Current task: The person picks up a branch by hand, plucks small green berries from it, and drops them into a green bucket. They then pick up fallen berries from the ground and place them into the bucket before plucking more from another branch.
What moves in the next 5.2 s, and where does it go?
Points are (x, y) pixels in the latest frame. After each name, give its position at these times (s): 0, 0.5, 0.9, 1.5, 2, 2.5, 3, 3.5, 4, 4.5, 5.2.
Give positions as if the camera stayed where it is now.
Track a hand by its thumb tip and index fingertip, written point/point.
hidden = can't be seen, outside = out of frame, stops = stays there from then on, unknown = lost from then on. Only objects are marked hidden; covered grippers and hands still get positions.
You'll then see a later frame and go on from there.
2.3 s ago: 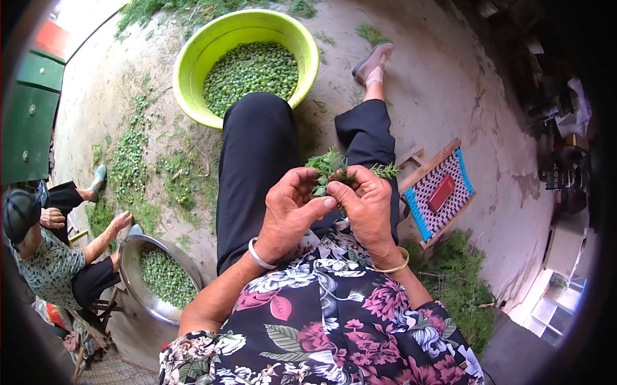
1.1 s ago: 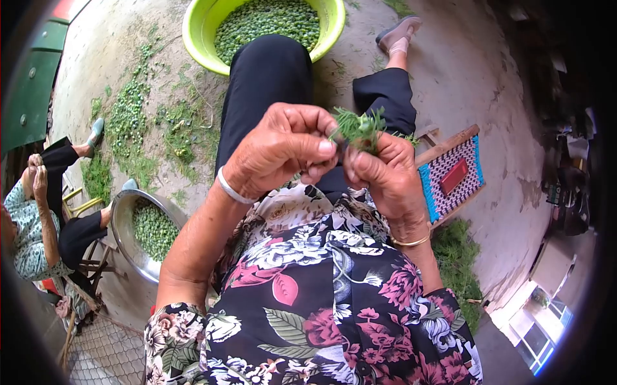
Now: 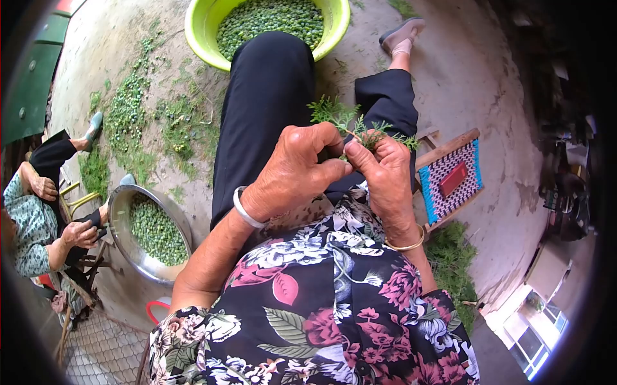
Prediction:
leafy cypress sprig: (349, 123) (372, 118) (359, 129) (352, 164) (385, 144) (378, 141) (312, 134) (117, 30) hidden hidden hidden
handful of green berries: hidden (278, 157) (281, 178) (278, 142) (274, 102) hidden hidden hidden hidden hidden hidden
left hand: (344, 166)/(332, 153) (288, 129)/(296, 126) (294, 172)/(293, 169) (344, 157)/(343, 149) (268, 79)/(285, 77) outside (281, 137)/(282, 131) (109, 43)/(114, 32) (187, 144)/(173, 141) (188, 150)/(183, 150) (162, 151)/(162, 147)
right hand: (348, 144)/(348, 149) (370, 143)/(358, 139) (354, 154)/(348, 132) (355, 164)/(349, 156) (390, 148)/(380, 143) (389, 141)/(374, 137) (329, 143)/(316, 130) (283, 145)/(282, 126) (243, 87)/(251, 103) (222, 85)/(230, 101) (233, 124)/(236, 126)

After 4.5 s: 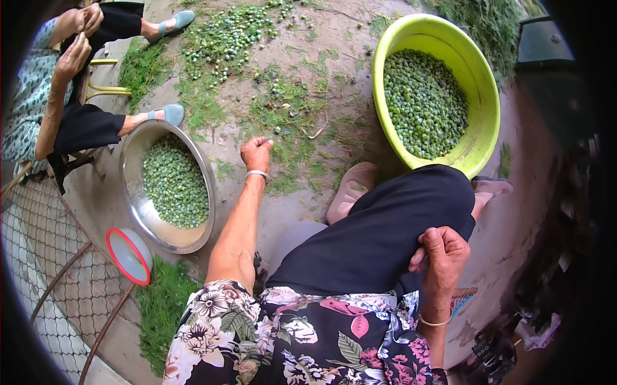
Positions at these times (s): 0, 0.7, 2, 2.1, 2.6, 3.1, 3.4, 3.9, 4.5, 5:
cypress sprig with green berries: hidden (316, 196) (451, 317) (454, 315) (455, 325) (456, 324) (451, 324) (447, 318) (451, 322) (448, 325)
left hand: (273, 144)/(265, 137) (297, 184)/(298, 176) (440, 314)/(443, 303) (441, 311)/(442, 302) (451, 315)/(448, 313) (449, 306)/(449, 304) (436, 320)/(440, 313) (432, 303)/(441, 297) (442, 319)/(438, 316) (443, 295)/(435, 297)
right hand: (431, 227)/(423, 241) (420, 274)/(416, 270) (452, 305)/(454, 302) (461, 308)/(461, 305) (455, 311)/(458, 305) (449, 314)/(448, 307) (445, 312)/(445, 307) (441, 307)/(443, 303) (447, 310)/(449, 306) (445, 315)/(444, 313)

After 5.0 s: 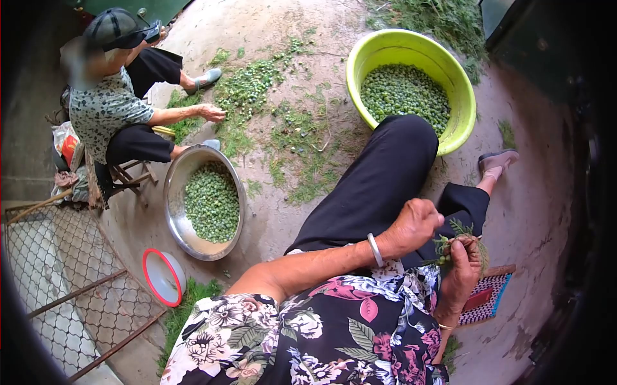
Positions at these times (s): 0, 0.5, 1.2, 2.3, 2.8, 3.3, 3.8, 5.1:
left hand: (443, 219)/(437, 227) (447, 246)/(447, 239) (449, 244)/(443, 244) (448, 225)/(446, 233) (440, 232)/(437, 230) (447, 238)/(442, 234) (448, 230)/(446, 234) (449, 230)/(449, 232)
right hand: (455, 242)/(453, 240) (458, 236)/(462, 233) (456, 238)/(456, 238) (457, 235)/(453, 237) (452, 237)/(449, 239) (458, 231)/(456, 232) (458, 231)/(453, 235) (466, 233)/(459, 229)

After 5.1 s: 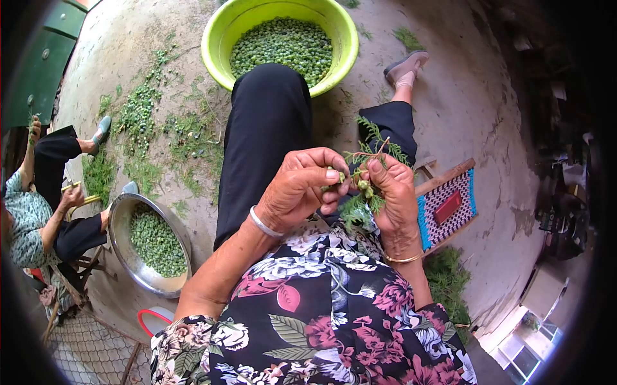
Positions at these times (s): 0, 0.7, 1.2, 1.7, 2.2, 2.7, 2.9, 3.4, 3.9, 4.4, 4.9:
cypress sprig with green berries: (368, 171) (367, 164) (369, 169) (374, 162) (392, 155) (377, 153) (377, 156) (423, 163) (396, 153) (380, 143) hidden
handful of green berries: (334, 177) (331, 175) (321, 194) (326, 170) hidden hidden hidden hidden hidden hidden hidden
left hand: (338, 170)/(344, 170) (353, 178)/(347, 173) (344, 174)/(347, 173) (326, 151)/(339, 155) (338, 78)/(338, 73) (374, 177)/(371, 171) (367, 182)/(362, 187) (368, 190)/(366, 191) (378, 144)/(370, 136) (341, 137)/(332, 115) (219, 156)/(211, 153)
right hand: (372, 161)/(365, 159) (355, 173)/(355, 169) (363, 176)/(361, 170) (372, 160)/(369, 158) (404, 155)/(395, 148) (387, 153)/(375, 147) (387, 154)/(380, 150) (446, 150)/(438, 151) (412, 148)/(403, 142) (399, 147)/(390, 144) (324, 104)/(328, 98)

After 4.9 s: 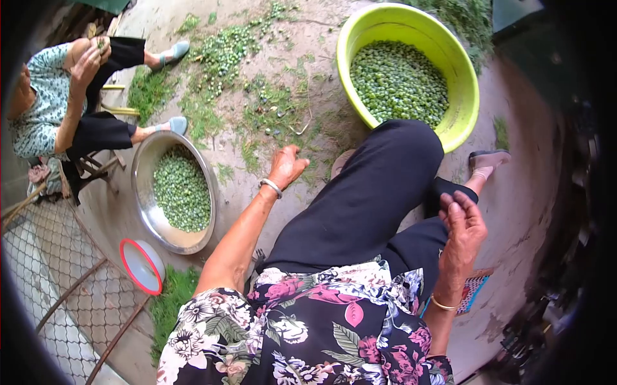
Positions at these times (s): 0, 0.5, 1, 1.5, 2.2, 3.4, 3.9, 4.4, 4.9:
handful of green berries: hidden hidden hidden hidden hidden hidden hidden (246, 97) (311, 39)
left hand: (305, 159)/(295, 148) (286, 196)/(280, 192) (264, 159)/(262, 159) (272, 131)/(265, 129) (245, 87)/(242, 87) (240, 109)/(239, 108) (262, 94)/(259, 91) (239, 93)/(244, 92) (305, 43)/(302, 36)
right hand: (452, 203)/(453, 194) (473, 190)/(480, 160) (497, 183)/(495, 172) (374, 152)/(378, 108) (357, 99)/(353, 80) (352, 97)/(353, 81) (349, 97)/(351, 81) (349, 98)/(351, 82) (352, 101)/(354, 86)

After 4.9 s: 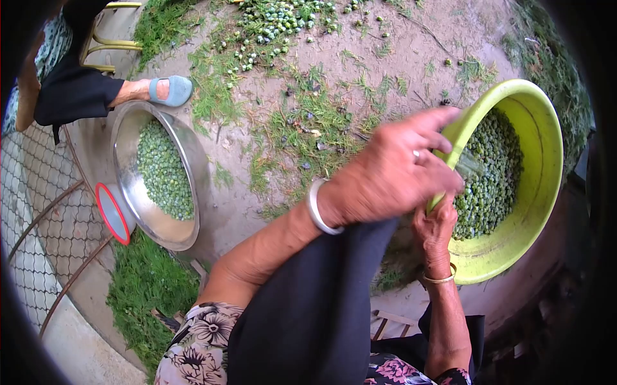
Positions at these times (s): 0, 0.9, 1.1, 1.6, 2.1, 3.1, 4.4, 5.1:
left hand: (455, 173)/(451, 122) (305, 102)/(309, 97) (344, 109)/(344, 106) (301, 114)/(299, 111) (313, 110)/(321, 97) (336, 133)/(333, 134) (383, 115)/(378, 77) (299, 38)/(294, 20)

